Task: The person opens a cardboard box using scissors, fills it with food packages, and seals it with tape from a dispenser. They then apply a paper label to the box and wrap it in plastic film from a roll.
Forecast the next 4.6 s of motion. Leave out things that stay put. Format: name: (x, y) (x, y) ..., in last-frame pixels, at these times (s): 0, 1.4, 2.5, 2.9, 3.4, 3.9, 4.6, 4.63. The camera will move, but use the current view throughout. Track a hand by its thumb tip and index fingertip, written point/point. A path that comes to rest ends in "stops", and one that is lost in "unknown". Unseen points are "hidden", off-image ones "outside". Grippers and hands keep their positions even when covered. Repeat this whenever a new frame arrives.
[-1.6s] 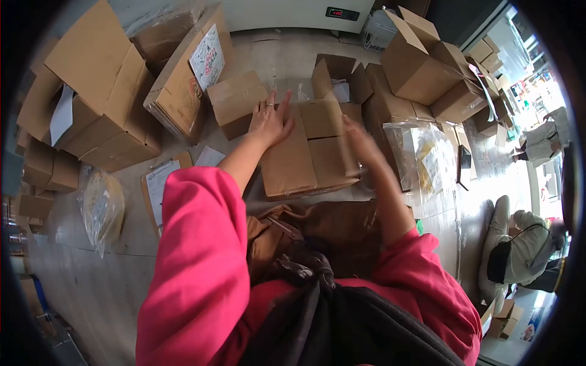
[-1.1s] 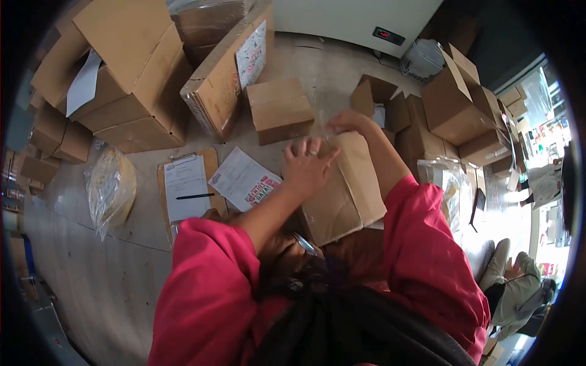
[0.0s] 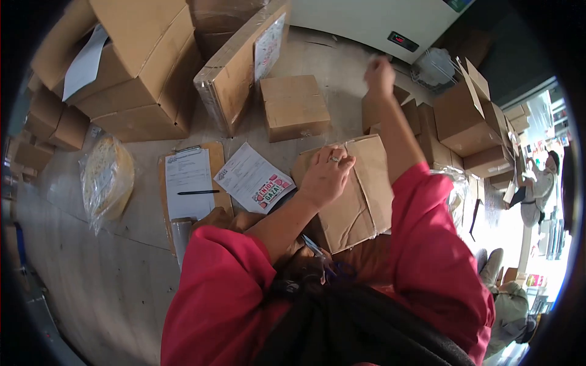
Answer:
larger cardboard box: (346, 192) (332, 182) (360, 167) (355, 168) (355, 168) (346, 165) stops
crumpled clear tape scrap: (374, 64) (490, 197) (464, 245) (426, 252) (425, 266) (324, 143) (331, 149) (331, 148)
left hand: (346, 172)/(354, 160) (356, 163)/(354, 145) (390, 197)/(393, 166) (432, 257)/(429, 239) (419, 239)/(443, 248) (312, 142)/(310, 133) (251, 129)/(251, 125) (269, 132)/(266, 130)
right hand: (366, 63)/(368, 65) (487, 201)/(492, 199) (468, 243)/(470, 242) (440, 257)/(435, 247) (414, 281)/(420, 264) (330, 151)/(325, 131) (334, 156)/(327, 137) (335, 156)/(327, 137)

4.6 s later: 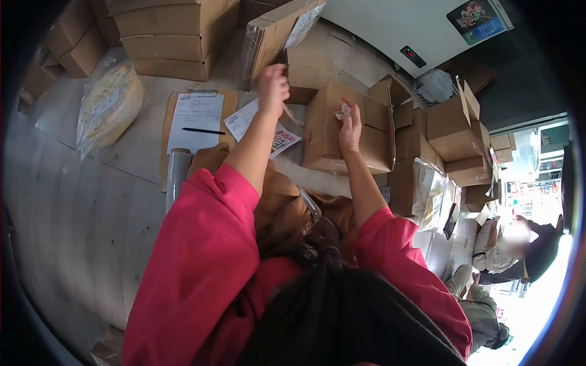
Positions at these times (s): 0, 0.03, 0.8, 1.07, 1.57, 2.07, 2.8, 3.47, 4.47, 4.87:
larger cardboard box: (348, 133) (348, 133) (350, 134) (357, 134) (357, 137) (357, 137) (357, 137) (350, 138) (346, 144) (345, 144)
crumpled clear tape scrap: (343, 111) (343, 110) (342, 113) (343, 115) (367, 140) (362, 147) hidden hidden hidden hidden
left hand: (282, 76)/(282, 74) (298, 82)/(294, 81) (272, 108)/(270, 110) (305, 72)/(298, 79) (352, 126)/(364, 120) (342, 126)/(364, 122) (319, 117)/(333, 97) (348, 118)/(363, 80) (353, 132)/(364, 105) (353, 133)/(362, 108)
right hand: (345, 117)/(342, 101) (345, 117)/(342, 101) (342, 114)/(342, 101) (346, 109)/(345, 103) (372, 180)/(383, 163) (367, 194)/(390, 170) (391, 193)/(394, 192) (391, 184)/(388, 184) (415, 205)/(421, 193) (398, 262)/(411, 256)

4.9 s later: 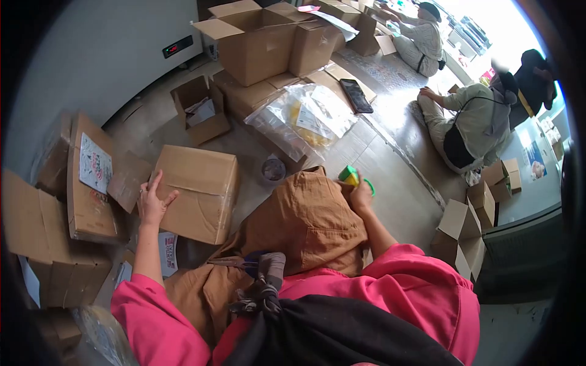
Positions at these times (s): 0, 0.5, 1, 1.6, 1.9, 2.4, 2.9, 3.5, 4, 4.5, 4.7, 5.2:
larger cardboard box: (196, 192) (208, 192) (213, 194) (203, 201) (203, 201) (203, 201) (211, 205) (196, 197) (182, 177) (188, 187) stops
green and yellow tape dispenser: (355, 180) (250, 152) (154, 184) (163, 182) (160, 182) (176, 197) (177, 198) (261, 225) (248, 217) (385, 188) (374, 197) hidden
left hand: (177, 194)/(160, 171) (179, 193)/(165, 176) (137, 176)/(154, 175) (140, 173)/(149, 170) (145, 170)/(153, 172) (147, 168)/(149, 171) (173, 167)/(165, 170) (217, 209)/(208, 186) (213, 211)/(221, 190) (139, 204)/(139, 197) (131, 217)/(129, 213) (127, 209)/(123, 211)
right hand: (355, 186)/(358, 168) (267, 161)/(262, 117) (172, 198)/(159, 171) (178, 201)/(157, 169) (179, 201)/(161, 171) (182, 202)/(174, 176) (178, 200)/(176, 178) (265, 236)/(263, 215) (247, 210)/(236, 205) (382, 184)/(378, 182) (351, 208)/(358, 187) (207, 151)/(203, 138)

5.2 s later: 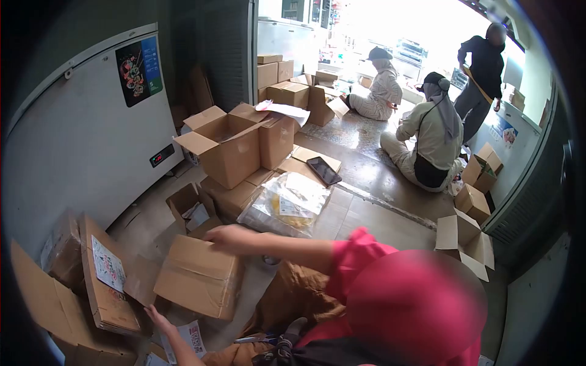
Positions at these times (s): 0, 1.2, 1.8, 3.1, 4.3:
larger cardboard box: (201, 276) (201, 276) (201, 276) (201, 276) (228, 292)
smaller sealed cardboard box: (142, 279) (137, 252) (178, 267) (185, 278) (190, 270)
left hand: (147, 305)/(143, 307) (127, 281)/(123, 274) (163, 279)/(138, 277) (169, 308)/(173, 301) (198, 316)/(188, 314)
right hand: (215, 250)/(208, 241) (159, 236)/(166, 236) (204, 245)/(204, 239) (183, 236)/(181, 247) (357, 217)/(356, 191)

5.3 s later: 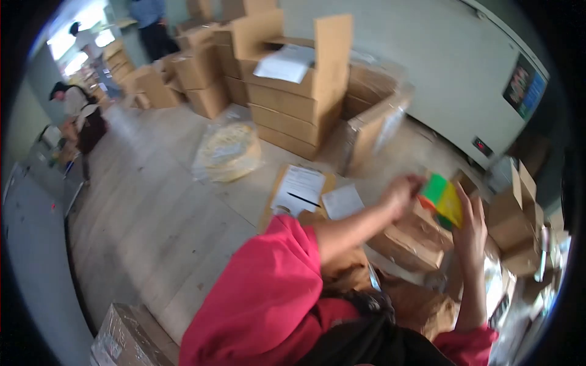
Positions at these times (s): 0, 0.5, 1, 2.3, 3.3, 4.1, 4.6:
larger cardboard box: (407, 242) (407, 242) (407, 242) (407, 242) (418, 223) (398, 189) (397, 185)
smaller sealed cardboard box: (426, 218) (426, 218) (426, 218) (426, 218) (432, 180) (440, 189) (439, 186)
green and yellow tape dispenser: (441, 201) (475, 170) (467, 194) (470, 234) (447, 272) (435, 248) (436, 265)
left hand: (416, 180)/(423, 180) (380, 168)/(380, 171) (388, 196)/(380, 186) (400, 259)/(399, 264) (458, 200)/(462, 184) (428, 235)/(441, 229) (432, 233)/(444, 225)
right hand: (461, 218)/(463, 187) (484, 176)/(481, 150) (473, 204)/(475, 179) (476, 239)/(475, 221) (438, 287)/(455, 265) (433, 253)/(438, 239) (442, 268)/(440, 267)

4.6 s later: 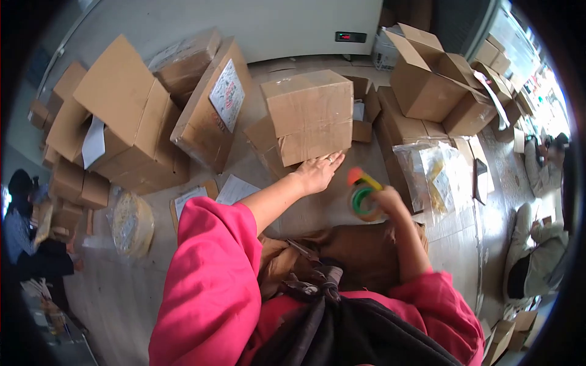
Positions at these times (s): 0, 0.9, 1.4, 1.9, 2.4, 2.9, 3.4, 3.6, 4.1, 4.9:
larger cardboard box: (266, 148) (279, 162) (299, 174) (302, 186) (304, 181) stops
smaller sealed cardboard box: (309, 116) (316, 117) (306, 121) (297, 132) (296, 130) (311, 128) (327, 129) (327, 129) (315, 129) (301, 133)
green and yellow tape dispenser: (365, 195) (326, 79) (306, 84) (345, 97) (352, 204) stops
left hand: (331, 172)/(340, 154) (263, 127)/(284, 125) (266, 136)/(261, 130) (245, 145)/(247, 139) (277, 158)/(247, 128) (277, 154)/(252, 134) (257, 154)/(257, 150) (257, 137)/(257, 132) (269, 140)/(269, 141) (257, 152)/(258, 150)
right hand: (375, 194)/(374, 191) (344, 83)/(340, 83) (318, 83)/(317, 87) (360, 107)/(357, 102) (352, 179)/(364, 162) (367, 144)/(365, 147) (348, 139)/(345, 138) (347, 135)/(345, 133) (343, 131)/(344, 128) (350, 196)/(360, 180)

